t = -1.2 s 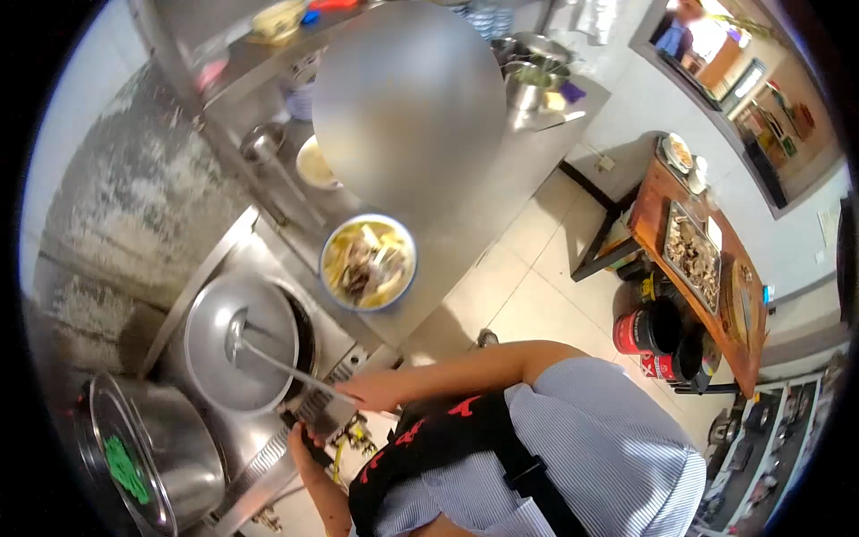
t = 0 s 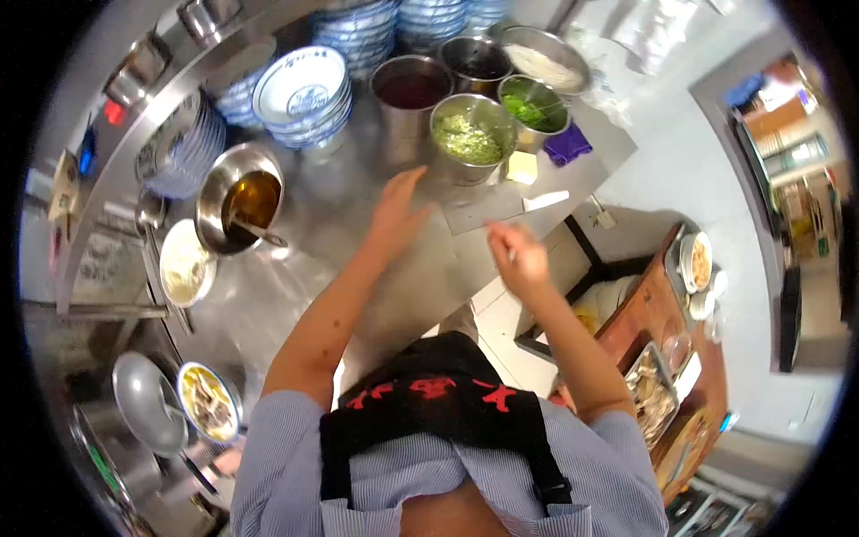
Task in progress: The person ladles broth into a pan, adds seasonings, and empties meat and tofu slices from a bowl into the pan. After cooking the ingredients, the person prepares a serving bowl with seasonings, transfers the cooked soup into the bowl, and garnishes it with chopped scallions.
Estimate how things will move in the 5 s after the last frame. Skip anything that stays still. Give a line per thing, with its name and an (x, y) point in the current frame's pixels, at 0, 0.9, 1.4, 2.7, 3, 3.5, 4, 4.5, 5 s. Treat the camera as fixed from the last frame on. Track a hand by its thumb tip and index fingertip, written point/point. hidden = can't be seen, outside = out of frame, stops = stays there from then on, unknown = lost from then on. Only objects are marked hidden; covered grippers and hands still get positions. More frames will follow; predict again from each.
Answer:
steel pot of chopped scallions: (471, 138) (428, 177) (293, 323) (263, 440) (268, 436) (284, 444) (277, 434) (279, 432) (284, 437)
small metal spoon: hidden hidden (298, 299) (232, 436) (223, 429) (202, 433) (240, 442) (220, 419) (204, 418)
left hand: (428, 206)/(422, 169) (427, 224)/(413, 201) (326, 391)/(304, 390) (283, 483)/(272, 492) (282, 482)/(271, 489) (296, 489)/(286, 496) (288, 485)/(271, 491) (288, 481)/(275, 487) (294, 483)/(281, 489)
right hand: (495, 243)/(491, 224) (463, 145)/(452, 142) (299, 291)/(293, 292) (221, 420)/(223, 424) (209, 410)/(212, 414) (207, 422)/(203, 424) (234, 435)/(236, 437) (209, 398)/(211, 403) (202, 405)/(202, 408)

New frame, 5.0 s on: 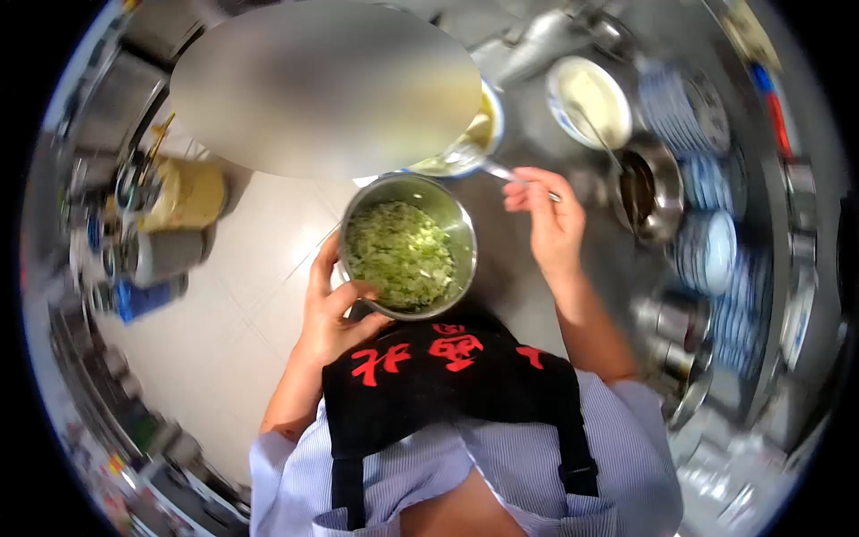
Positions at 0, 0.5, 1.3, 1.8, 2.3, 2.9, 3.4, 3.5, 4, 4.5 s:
steel pot of chopped scallions: (407, 246) (528, 308) (643, 364) stops
blue-rimmed bowl of soup: (476, 128) (476, 128) (476, 128) (476, 128) (476, 128) (418, 106) (422, 98) (423, 101) (499, 196) (620, 492)
small metal spoon: (490, 168) (589, 338) hidden hidden hidden hidden hidden hidden hidden hidden
left hand: (388, 312)/(370, 293) (514, 378)/(541, 370) (429, 240)/(439, 224) (282, 99)/(291, 94) (300, 90)/(307, 86) (362, 112)/(395, 69) (366, 99)/(405, 58) (364, 100)/(407, 62) (441, 147)/(512, 126) (625, 466)/(660, 447)
right hand: (529, 183)/(514, 173) (564, 374)/(566, 347) (591, 364)/(597, 350) (436, 201)/(432, 183) (475, 209)/(470, 212) (451, 168)/(478, 146) (426, 162)/(468, 151) (422, 165)/(464, 157) (471, 276)/(539, 265) (582, 521)/(606, 517)

